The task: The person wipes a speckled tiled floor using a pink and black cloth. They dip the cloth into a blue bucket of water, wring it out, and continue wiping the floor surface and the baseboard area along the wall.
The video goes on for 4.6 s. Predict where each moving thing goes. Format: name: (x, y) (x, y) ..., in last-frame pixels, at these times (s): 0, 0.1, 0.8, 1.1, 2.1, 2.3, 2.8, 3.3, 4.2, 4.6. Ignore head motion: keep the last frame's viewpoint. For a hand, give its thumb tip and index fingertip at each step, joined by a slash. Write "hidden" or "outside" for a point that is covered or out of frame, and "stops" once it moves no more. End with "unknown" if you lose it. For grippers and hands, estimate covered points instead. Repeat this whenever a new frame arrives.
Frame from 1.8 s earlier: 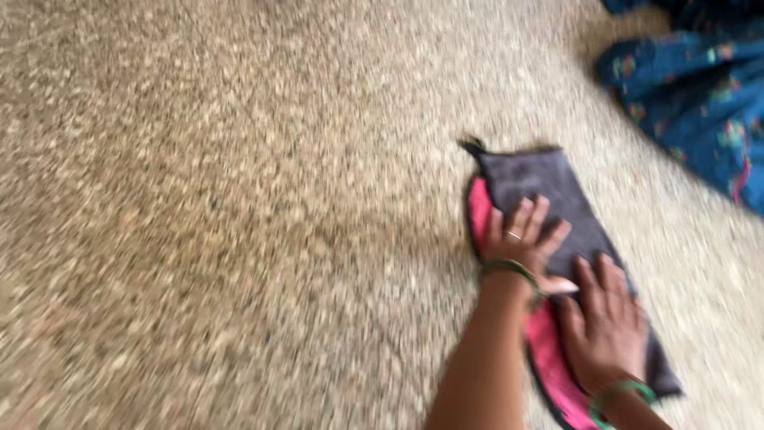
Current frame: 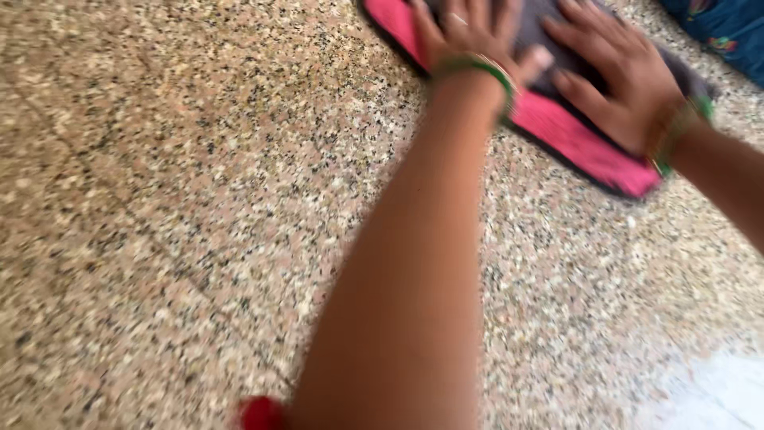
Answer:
pink and dark gray cloth: (537, 60) (585, 69) (548, 194) (395, 296) (337, 322) (288, 226) (264, 168) (33, 421) outside outside
left hand: (544, 54)/outside (595, 74)/outside (548, 216)/(540, 139) (411, 306)/(363, 249) (363, 321)/(293, 269) (313, 213)/(248, 155) (275, 165)/(238, 123) (48, 409)/outside outside outside
right hand: (563, 84)/(555, 22) (614, 103)/(609, 41) (557, 227)/(575, 162) (420, 328)/(412, 262) (364, 351)/(332, 285) (302, 241)/(280, 179) (264, 184)/(249, 134) outside/(0, 397) outside outside

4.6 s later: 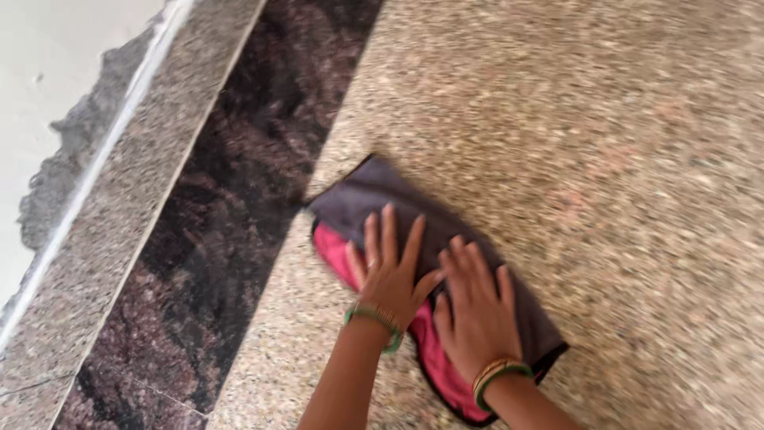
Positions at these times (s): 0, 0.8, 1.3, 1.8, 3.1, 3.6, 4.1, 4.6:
pink and dark gray cloth: (430, 287) (245, 271) (214, 428) (427, 390) (276, 426) outside (404, 238) outside
left hand: (441, 273)/(417, 218) (234, 265)/(199, 221) (230, 411)/(166, 389) (444, 402)/(392, 345) (287, 420)/(238, 366) outside (409, 233)/(351, 193) outside
right hand: (442, 298)/(449, 253) (236, 276)/(233, 230) outside/(181, 403) (449, 414)/(433, 369) outside/(250, 396) outside (426, 248)/(403, 204) outside

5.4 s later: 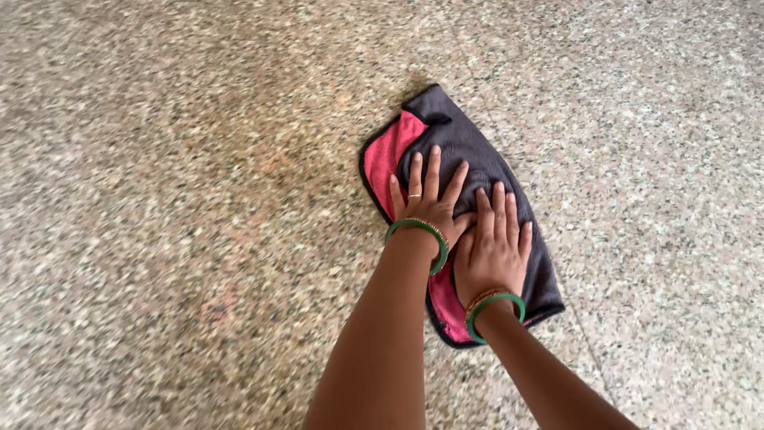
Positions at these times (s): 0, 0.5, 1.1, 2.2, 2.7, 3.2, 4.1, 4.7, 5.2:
pink and dark gray cloth: (463, 215) (357, 252) outside outside outside outside (200, 284) outside outside
left hand: (475, 219)/(464, 163) (366, 259)/(344, 196) outside outside outside (204, 421)/(118, 423) (191, 294)/(165, 269) outside outside
right hand: (470, 232)/(485, 191) (357, 275)/(366, 227) outside outside outside outside (226, 261)/(216, 246) outside outside

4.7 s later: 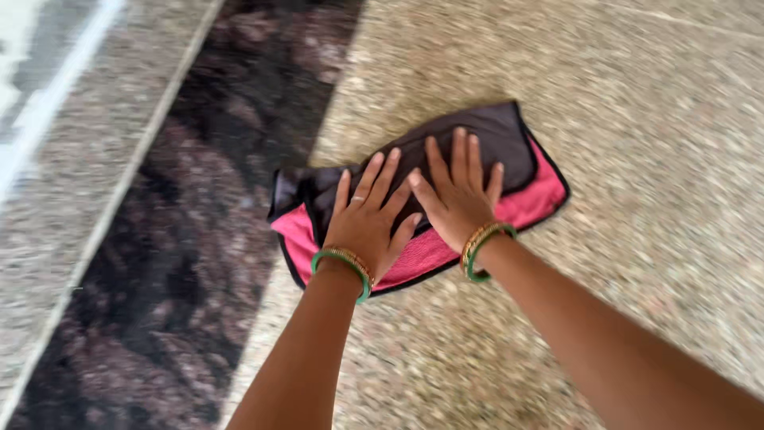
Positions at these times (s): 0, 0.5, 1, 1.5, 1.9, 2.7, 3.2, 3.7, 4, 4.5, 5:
pink and dark gray cloth: (412, 201) (298, 204) (332, 188) (549, 189) outside outside outside outside outside outside outside
left hand: (415, 221)/(410, 177) (324, 201)/(278, 172) (361, 197)/(325, 164) (592, 207)/(560, 156) outside outside outside outside outside outside outside
right hand: (414, 180)/(432, 141) (275, 168)/(263, 143) (309, 166)/(299, 138) (547, 151)/(536, 121) outside outside outside outside outside outside outside

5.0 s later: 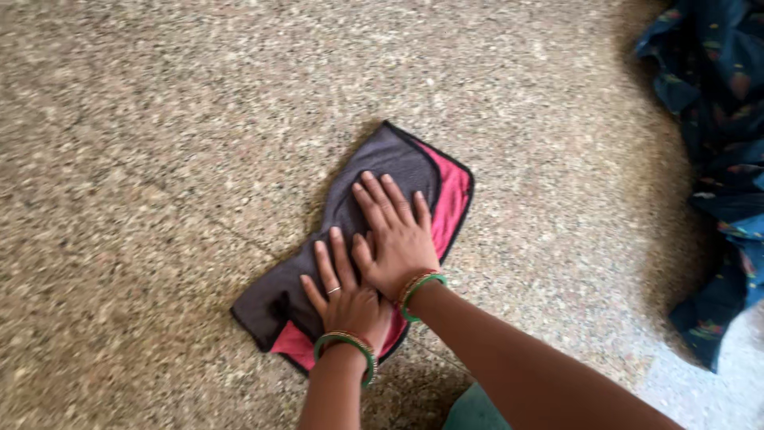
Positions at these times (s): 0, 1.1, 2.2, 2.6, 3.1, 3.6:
pink and dark gray cloth: (358, 251) (431, 211) (673, 164) (673, 133) (677, 121) (623, 129)
right hand: (357, 241)/(360, 185) (436, 226)/(417, 176) (749, 165)/outside (734, 100)/outside (730, 82)/outside (655, 111)/(707, 62)

